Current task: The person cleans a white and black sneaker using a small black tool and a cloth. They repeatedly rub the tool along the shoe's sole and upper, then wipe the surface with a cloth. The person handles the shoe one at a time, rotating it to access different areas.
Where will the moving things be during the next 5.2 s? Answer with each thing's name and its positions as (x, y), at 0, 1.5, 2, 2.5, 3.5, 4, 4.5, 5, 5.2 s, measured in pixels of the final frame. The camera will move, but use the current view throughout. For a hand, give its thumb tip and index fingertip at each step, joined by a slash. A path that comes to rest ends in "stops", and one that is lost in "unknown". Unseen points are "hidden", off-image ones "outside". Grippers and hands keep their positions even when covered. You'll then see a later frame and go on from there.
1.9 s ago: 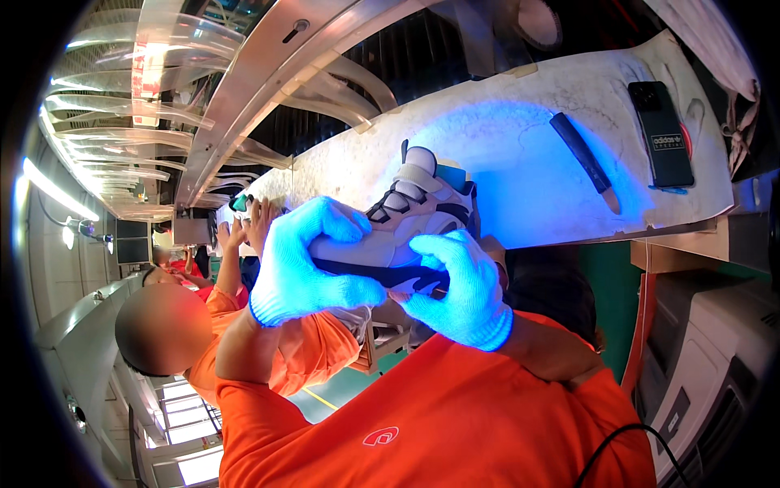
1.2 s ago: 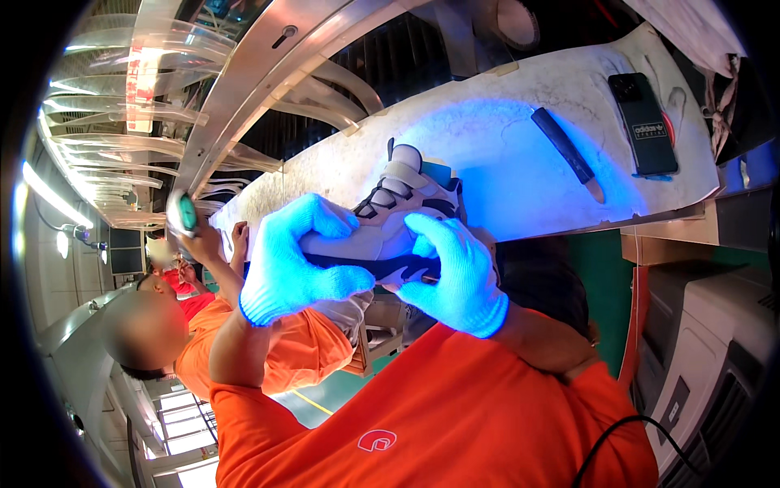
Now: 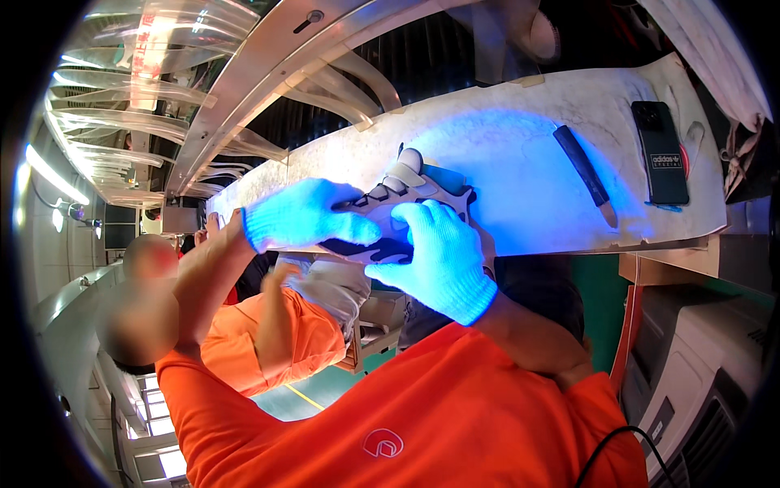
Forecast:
white and black sneaker: (396, 217) (408, 218) (403, 218) (406, 218) (406, 230) (404, 237) (408, 231) stops
left hand: (372, 234)/(359, 207) (364, 275)/(375, 201) (358, 277)/(373, 190) (402, 262)/(375, 210) (391, 286)/(378, 204) (400, 285)/(378, 208) (400, 282)/(373, 201) (406, 278)/(374, 201) (398, 284)/(373, 200)
right hand: (379, 267)/(401, 222) (418, 271)/(448, 245) (414, 270)/(442, 234) (410, 270)/(434, 228) (408, 283)/(414, 247) (397, 283)/(415, 249) (410, 283)/(413, 250) stops

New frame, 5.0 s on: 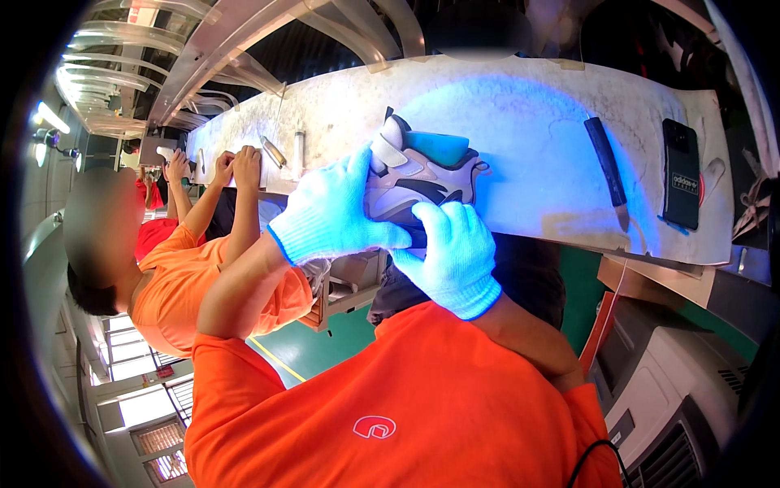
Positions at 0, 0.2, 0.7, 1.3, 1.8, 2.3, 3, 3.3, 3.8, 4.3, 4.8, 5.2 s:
white and black sneaker: (412, 183) (409, 182) (427, 188) (429, 180) (419, 174) (420, 172) (533, 203) (539, 195) (506, 245) (378, 258) (407, 269) (453, 266)
left hand: (400, 239)/(376, 149) (390, 245)/(376, 147) (356, 252)/(432, 149) (345, 241)/(431, 144) (388, 227)/(394, 135) (418, 206)/(388, 130) (394, 213)/(422, 175) (479, 285)/(470, 226) (480, 302)/(469, 262) (381, 343)/(352, 299) (388, 353)/(377, 328) (418, 372)/(429, 360)
right hand: (402, 242)/(418, 209) (402, 242)/(419, 209) (422, 239)/(464, 212) (419, 236)/(454, 207) (409, 232)/(451, 173) (407, 227)/(440, 171) (503, 261)/(534, 206) (520, 252)/(535, 234) (490, 316)/(560, 197) (338, 355)/(358, 270) (376, 367)/(401, 298) (407, 373)/(443, 320)

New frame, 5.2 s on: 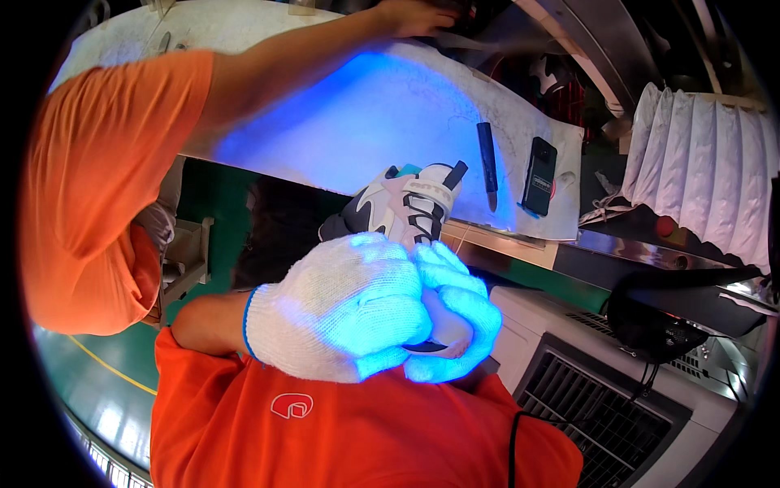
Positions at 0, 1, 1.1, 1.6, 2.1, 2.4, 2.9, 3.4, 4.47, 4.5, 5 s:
white and black sneaker: (412, 238) (412, 248) (411, 247) (400, 224) (400, 247) (397, 241) (427, 237) (401, 144) (391, 158) (390, 158) (390, 148)
left hand: (385, 348)/(412, 330) (410, 347)/(411, 325) (409, 350)/(411, 325) (398, 351)/(422, 304) (383, 315)/(359, 274) (373, 334)/(373, 305) (414, 326)/(421, 279) (427, 231)/(434, 188) (363, 208)/(377, 185) (363, 210)/(377, 186) (370, 212)/(374, 183)
right hand: (370, 354)/(423, 290) (381, 352)/(429, 321) (393, 362)/(441, 328) (389, 346)/(435, 289) (379, 345)/(433, 280) (370, 347)/(418, 286) (402, 356)/(447, 279) (416, 236)/(431, 187) (408, 224)/(429, 174) (408, 225)/(430, 175) (390, 228)/(423, 170)

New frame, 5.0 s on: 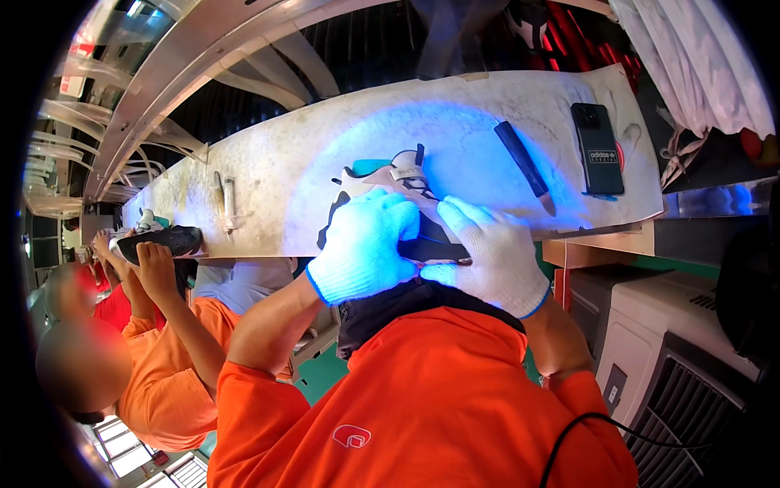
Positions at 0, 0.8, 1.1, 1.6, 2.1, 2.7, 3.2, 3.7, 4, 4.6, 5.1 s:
white and black sneaker: (402, 201) (384, 195) (401, 198) (398, 191) (391, 221) (419, 154) (414, 156) (426, 187) (431, 201) (428, 220) (454, 226)
left hand: (411, 263)/(399, 239) (420, 261)/(410, 226) (421, 263)/(403, 214) (416, 257)/(408, 212) (340, 200)/(338, 156) (363, 224)/(363, 126) (381, 209)/(368, 117) (390, 242)/(373, 145) (397, 255)/(392, 146) (380, 261)/(380, 166) (394, 262)/(412, 163)
right hand: (430, 273)/(439, 209) (431, 261)/(439, 239) (427, 266)/(435, 202) (444, 279)/(417, 238) (424, 289)/(466, 189) (463, 114)/(424, 121) (473, 230)/(455, 69) (498, 274)/(490, 104) (464, 320)/(507, 108) (456, 307)/(486, 156) (463, 312)/(503, 158)

